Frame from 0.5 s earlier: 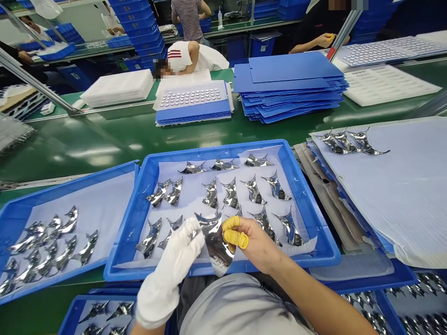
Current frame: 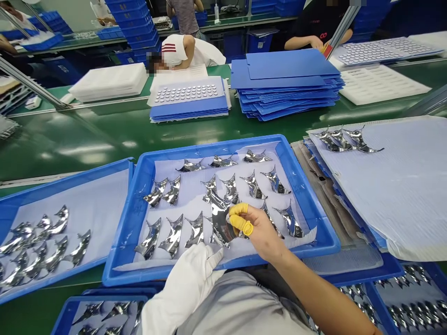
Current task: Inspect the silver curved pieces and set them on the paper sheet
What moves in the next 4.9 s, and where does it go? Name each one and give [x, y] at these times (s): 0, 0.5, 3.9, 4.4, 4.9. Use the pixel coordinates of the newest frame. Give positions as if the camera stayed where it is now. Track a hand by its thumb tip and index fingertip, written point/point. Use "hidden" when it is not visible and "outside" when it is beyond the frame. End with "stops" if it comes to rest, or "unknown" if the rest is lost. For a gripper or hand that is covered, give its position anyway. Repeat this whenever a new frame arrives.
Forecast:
silver curved piece: [223, 220] [226, 233] hidden [377, 132] [384, 139]
silver curved piece: [210, 188] [210, 188] [210, 188] [191, 186] [207, 184]
left hand: [224, 269]/[224, 252] [197, 235]/[206, 222] unknown
right hand: [228, 218]/[229, 220] [233, 229]/[234, 234] unknown

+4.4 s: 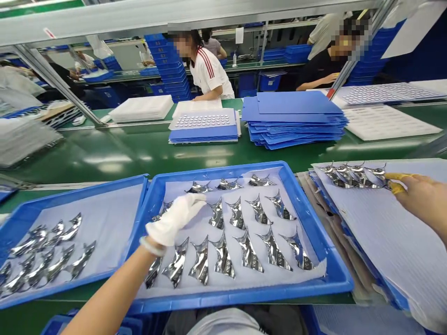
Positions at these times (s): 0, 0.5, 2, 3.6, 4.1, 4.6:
silver curved piece: [379, 174] [381, 183] stops
silver curved piece: [196, 208] [212, 209] [214, 271] [216, 277] [214, 284] [213, 286]
left hand: [207, 202]/[207, 199] [213, 205]/[216, 202] [205, 261]/[207, 238] unknown
right hand: [388, 177]/[376, 180] [262, 245]/[252, 234] [227, 287]/[227, 298] [227, 265]/[230, 273] [219, 279]/[226, 287] [219, 288]/[225, 289]

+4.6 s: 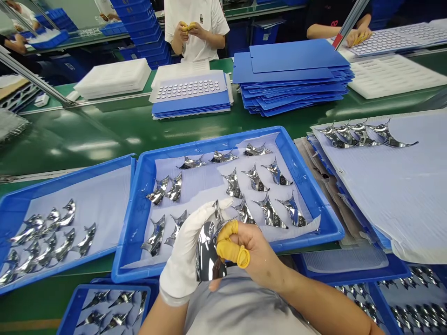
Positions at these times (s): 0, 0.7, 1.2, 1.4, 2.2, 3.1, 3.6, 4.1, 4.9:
silver curved piece: [211, 249] [221, 234] [209, 232] [216, 238] [190, 186] stops
silver curved piece: [191, 163] [191, 163] [191, 163] [191, 163] [191, 163] [210, 207] [215, 217] [211, 230] [219, 247]
left hand: [211, 209]/[221, 204] [205, 225]/[200, 210] [196, 219]/[197, 205] [205, 218]/[207, 218] [199, 170]/[189, 173] [193, 192]/[195, 185] [217, 225]/[208, 192] [198, 220]/[200, 203] unknown
right hand: [214, 251]/[222, 251] [224, 234]/[225, 244] [227, 243]/[222, 251] [223, 230]/[221, 242] [226, 221]/[220, 223] [231, 213]/[220, 209] [226, 226]/[226, 236] [226, 246]/[227, 262] [222, 229]/[227, 245]

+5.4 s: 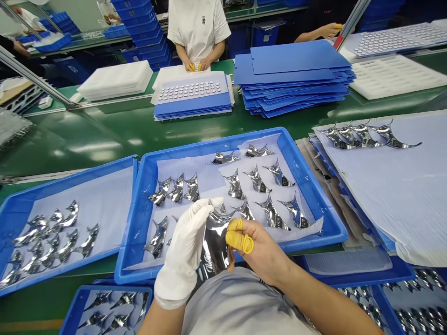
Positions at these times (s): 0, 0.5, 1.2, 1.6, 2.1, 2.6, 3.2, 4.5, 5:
silver curved piece: [217, 242] [212, 250] [219, 242] [221, 234] [219, 239] [209, 185] stops
silver curved piece: [234, 185] [234, 185] [234, 185] [234, 185] [234, 185] [234, 185] [234, 185] [225, 222] [225, 235]
left hand: [208, 221]/[216, 203] [218, 246]/[218, 213] [207, 210]/[211, 201] [204, 230]/[202, 211] [207, 219]/[210, 214] [213, 168]/[204, 175] [215, 162]/[206, 170] [227, 232]/[217, 196] [197, 218]/[208, 209]
right hand: [227, 234]/[230, 246] [215, 248]/[225, 254] [227, 238]/[231, 247] [228, 239]/[230, 252] [225, 232]/[225, 248] [231, 221]/[224, 221] [232, 226]/[222, 225] [232, 229]/[233, 238] [234, 231]/[236, 245]

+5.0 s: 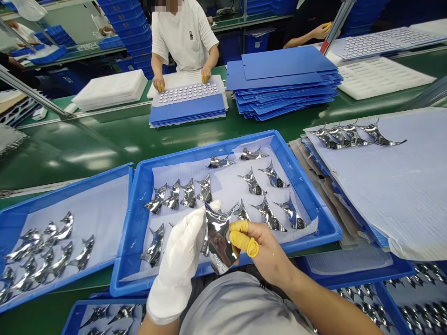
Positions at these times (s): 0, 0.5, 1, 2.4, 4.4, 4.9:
silver curved piece: [220, 240] [221, 241] [221, 241] [216, 239] [212, 250] [211, 250]
left hand: [192, 223]/[203, 214] [203, 226]/[206, 208] [210, 228]/[212, 203] [211, 238]/[212, 209] unknown
right hand: [228, 235]/[231, 249] [227, 234]/[235, 250] [229, 237]/[233, 251] [230, 251]/[229, 265] [220, 246]/[227, 258] [221, 246]/[228, 259]

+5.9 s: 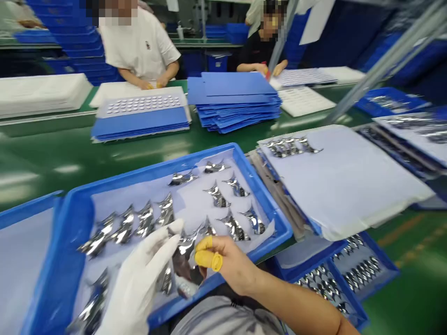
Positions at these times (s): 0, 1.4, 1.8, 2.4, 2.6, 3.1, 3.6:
silver curved piece: [187, 261] [311, 141] [308, 138] [317, 141] stops
silver curved piece: [182, 178] [182, 178] [182, 178] [192, 169] [193, 192] [189, 251] [186, 258]
right hand: [193, 258]/[200, 262] [304, 140]/[306, 135] [300, 129]/[301, 127] [255, 207]/[244, 201] [235, 215]/[224, 209] [195, 250]/[195, 254] [197, 272]/[189, 286]

